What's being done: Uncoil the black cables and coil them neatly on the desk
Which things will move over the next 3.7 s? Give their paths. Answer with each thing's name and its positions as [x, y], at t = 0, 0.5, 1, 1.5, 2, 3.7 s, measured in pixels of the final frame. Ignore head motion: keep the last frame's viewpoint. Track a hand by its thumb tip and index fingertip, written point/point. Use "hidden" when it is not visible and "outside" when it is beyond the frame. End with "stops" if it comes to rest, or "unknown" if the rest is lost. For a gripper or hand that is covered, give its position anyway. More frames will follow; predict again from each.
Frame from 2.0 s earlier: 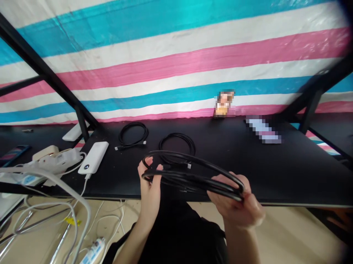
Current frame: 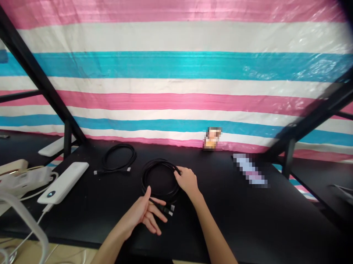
left hand: [153, 185]/[166, 203] [153, 189]/[148, 212] [146, 184]/[142, 180] [152, 179]/[144, 172] [132, 182]/[129, 177] unknown
right hand: [176, 170]/[172, 168] [176, 170]/[170, 168] [175, 170]/[169, 167] [178, 168]/[173, 168] [181, 166]/[179, 169] [185, 166]/[182, 168]

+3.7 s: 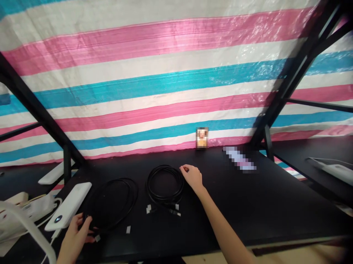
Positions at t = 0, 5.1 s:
right hand: [182, 167]/[180, 170] [199, 246]/[191, 237]

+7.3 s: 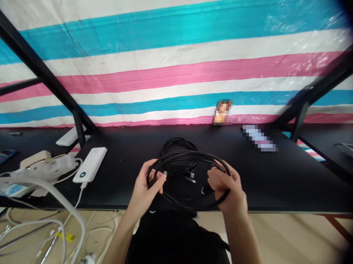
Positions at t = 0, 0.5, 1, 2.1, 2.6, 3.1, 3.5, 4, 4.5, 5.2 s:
black cable with silver plugs: [189, 178] [183, 161] [187, 162] [166, 176] [180, 167] [188, 161] [190, 167] [198, 176] [200, 187] [215, 192]
left hand: [165, 174]/[160, 163] [160, 166]/[162, 167] [161, 166]/[166, 172] [147, 164]/[146, 175] [164, 162]/[167, 160] unknown
right hand: [212, 169]/[211, 168] [204, 162]/[200, 167] unknown

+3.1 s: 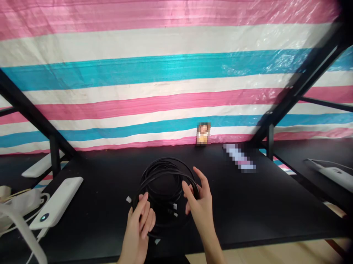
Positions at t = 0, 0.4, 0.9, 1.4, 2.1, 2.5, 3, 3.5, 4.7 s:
black cable with silver plugs: [167, 192] [169, 199] [174, 211] [177, 225] [192, 232] [198, 246] [184, 237] [166, 174] [163, 180]
right hand: [184, 181]/[190, 169] [191, 174]/[185, 178] [192, 177]/[185, 183] [192, 190]/[191, 192] [195, 199]/[192, 181] [200, 207]/[194, 195] [191, 203]/[190, 202] [181, 169]/[176, 162] [177, 167]/[174, 167]

